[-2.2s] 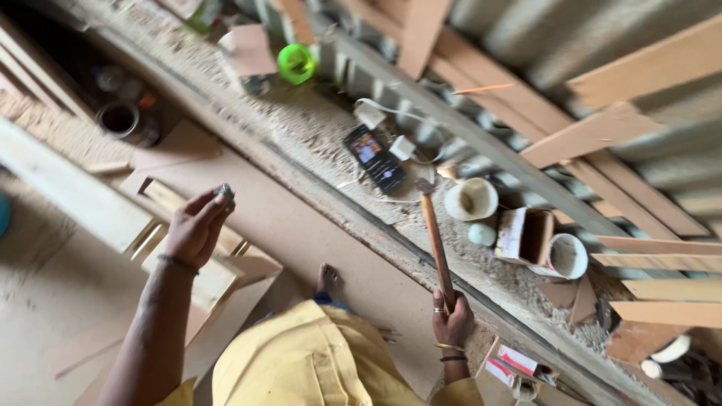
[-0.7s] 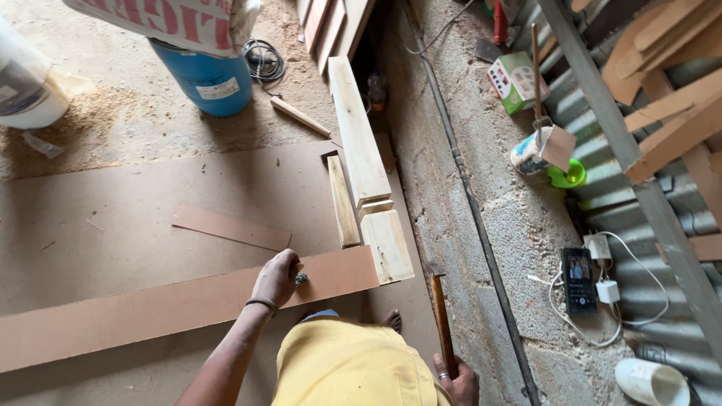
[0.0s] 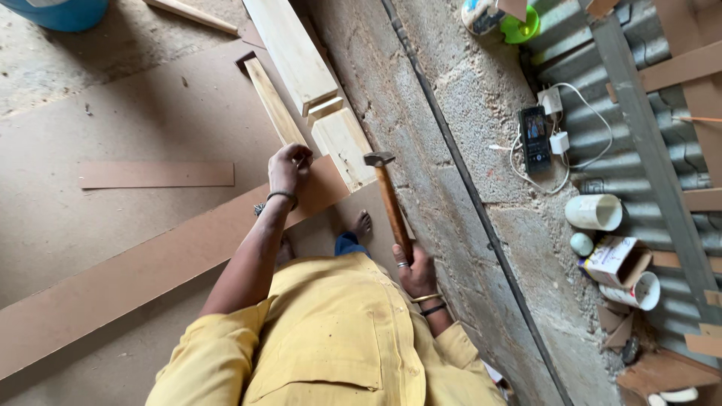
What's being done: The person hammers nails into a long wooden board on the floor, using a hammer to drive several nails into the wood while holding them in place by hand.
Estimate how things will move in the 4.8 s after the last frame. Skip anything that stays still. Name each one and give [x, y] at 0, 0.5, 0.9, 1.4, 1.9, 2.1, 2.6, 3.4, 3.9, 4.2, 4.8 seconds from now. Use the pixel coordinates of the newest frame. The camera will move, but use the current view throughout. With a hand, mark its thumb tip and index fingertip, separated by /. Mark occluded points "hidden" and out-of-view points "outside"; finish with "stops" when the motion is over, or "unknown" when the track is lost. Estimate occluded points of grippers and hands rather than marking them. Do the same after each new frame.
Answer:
wooden-handled hammer: [391, 208] [361, 200] [362, 201] [363, 196] [377, 203] [379, 205] [379, 202] [362, 196] [356, 190] [362, 188] [366, 191]
left hand: [308, 157]/[309, 152] [317, 158]/[317, 152] [320, 161]/[320, 158] [320, 163]/[322, 158] [330, 209]/[306, 160] [326, 207]/[302, 158] [321, 195]/[306, 159] [320, 201]/[308, 161] [333, 204]/[312, 156] [340, 204]/[314, 153] [337, 200]/[316, 163]
right hand: [396, 247]/[403, 244] [374, 236]/[385, 232] [374, 234]/[385, 234] [372, 229]/[383, 228] [383, 237]/[393, 242] [384, 237]/[394, 244] [385, 236]/[395, 240] [372, 227]/[382, 228] [367, 225]/[382, 233] [369, 220]/[381, 228] [381, 223]/[393, 228]

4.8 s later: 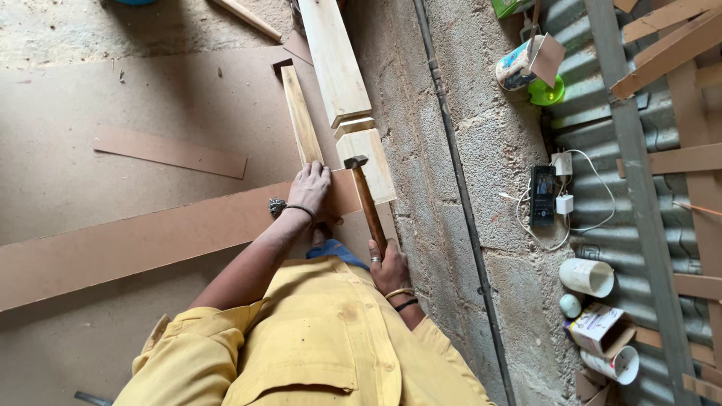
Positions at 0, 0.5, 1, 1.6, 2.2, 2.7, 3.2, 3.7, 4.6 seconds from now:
wooden-handled hammer: [369, 206] [371, 166] [356, 155] [283, 213] stops
left hand: [335, 209]/[326, 170] [318, 200]/[315, 183] [275, 202]/[261, 202] [73, 286]/[28, 291] outside outside outside outside outside
right hand: [371, 241]/[380, 250] [377, 200]/[387, 203] [374, 191]/[389, 175] [239, 286]/[237, 257] [29, 401]/[3, 345] outside [38, 339]/[4, 299] outside outside

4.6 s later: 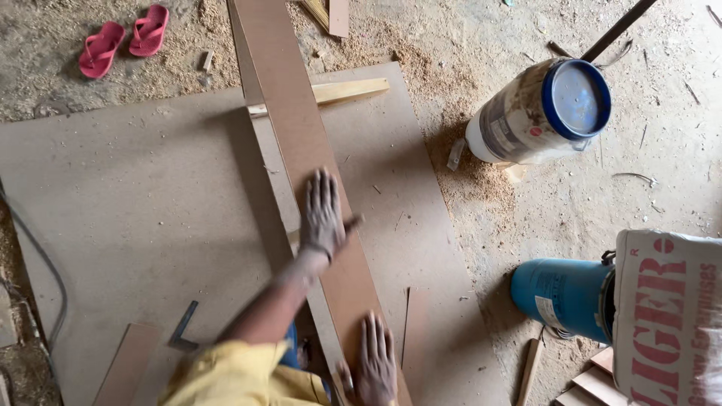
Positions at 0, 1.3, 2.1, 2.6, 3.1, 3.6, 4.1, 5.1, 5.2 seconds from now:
left hand: [364, 214]/[329, 175] [253, 92]/[229, 50] [208, 268]/[176, 236] [202, 328]/[176, 294] [327, 183]/[331, 152] [337, 157]/[343, 126] [294, 226]/[306, 187] [398, 379]/[424, 353] [399, 381]/[426, 359]
right hand: [341, 362]/[369, 324] [173, 210]/[170, 159] [272, 230]/[277, 183] [332, 210]/[348, 178] [359, 386]/[403, 374] [324, 310]/[365, 284] [288, 263]/[319, 233] [441, 362]/[472, 363] [456, 378]/[485, 385]

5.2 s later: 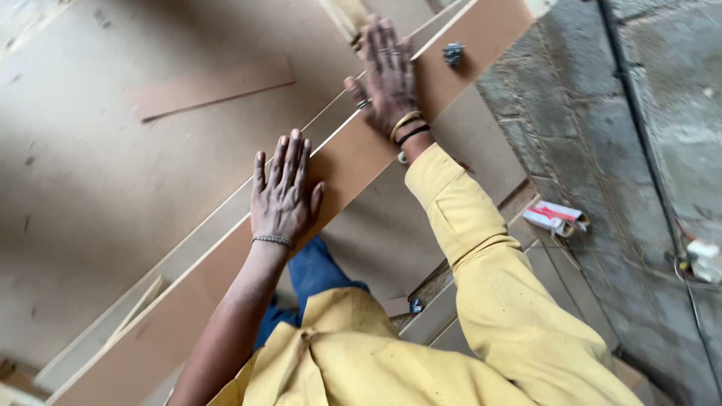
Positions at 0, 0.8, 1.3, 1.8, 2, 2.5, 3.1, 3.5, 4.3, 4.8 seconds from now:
wooden-handled hammer: [539, 29] [539, 29] [539, 29] outside outside outside outside outside [713, 111] [706, 105]
left hand: [319, 190]/[298, 147] [312, 184]/[302, 124] [278, 168]/[269, 105] [549, 69]/[544, 52] [529, 73]/[530, 68] [436, 106]/[437, 102] [433, 109]/[423, 111] [431, 87]/[420, 96] [510, 74]/[512, 70] [507, 79]/[507, 72]
right hand: [353, 85]/[370, 37] [360, 184]/[375, 146] [526, 149]/[553, 135] [637, 53]/[659, 46] [607, 52]/[614, 54] [588, 143]/[573, 154] [583, 151]/[578, 162] [583, 149]/[574, 162] [571, 167]/[568, 179] [573, 161]/[567, 165]

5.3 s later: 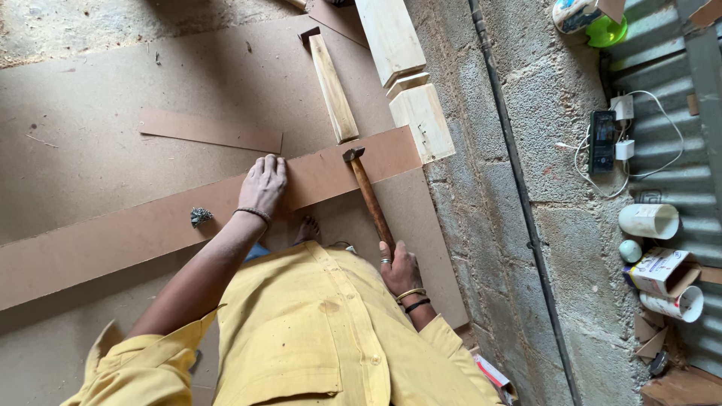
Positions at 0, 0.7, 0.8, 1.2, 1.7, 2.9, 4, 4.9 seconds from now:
wooden-handled hammer: [371, 202] [368, 199] [357, 202] [351, 201] [363, 188] [354, 186] [205, 242] [205, 247]
clump of small nails: [201, 217] [201, 217] [201, 217] [201, 217] [185, 224] [27, 242] [33, 266] [33, 266]
left hand: [280, 182]/[277, 155] [280, 181]/[280, 161] [280, 181]/[280, 162] [280, 189]/[281, 162] [194, 219]/[194, 212] [28, 242]/[25, 242] [161, 200]/[161, 195] [136, 224]/[133, 199]
right hand: [381, 243]/[393, 253] [380, 247]/[388, 253] [374, 243]/[382, 246] [372, 240]/[382, 245] [371, 233]/[381, 241] [348, 225]/[354, 238] [253, 274]/[272, 271] [253, 277]/[273, 277]

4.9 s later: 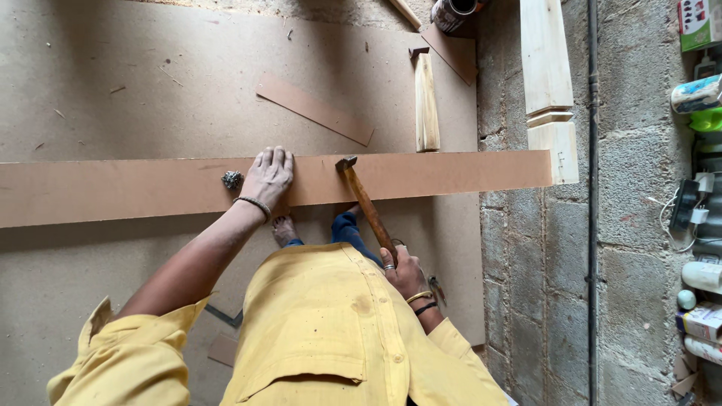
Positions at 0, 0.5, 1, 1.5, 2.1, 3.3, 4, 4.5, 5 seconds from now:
wooden-handled hammer: [368, 210] [358, 201] [357, 200] [355, 200] [367, 200] [256, 202] [226, 205] [226, 206] [195, 197]
left hand: [280, 173]/[287, 151] [282, 175]/[288, 153] [256, 200]/[254, 164] [138, 183]/[141, 185] [57, 185]/[52, 189] [160, 161]/[159, 159] [141, 186]/[125, 153] [65, 198]/[64, 153] [61, 207]/[55, 142]
right hand: [382, 249]/[390, 255] [378, 244]/[389, 248] [369, 243]/[380, 247] [364, 240]/[374, 243] [358, 237]/[365, 250] [270, 242]/[285, 248] [237, 245]/[255, 254] [231, 249]/[249, 258] [192, 246]/[211, 255]

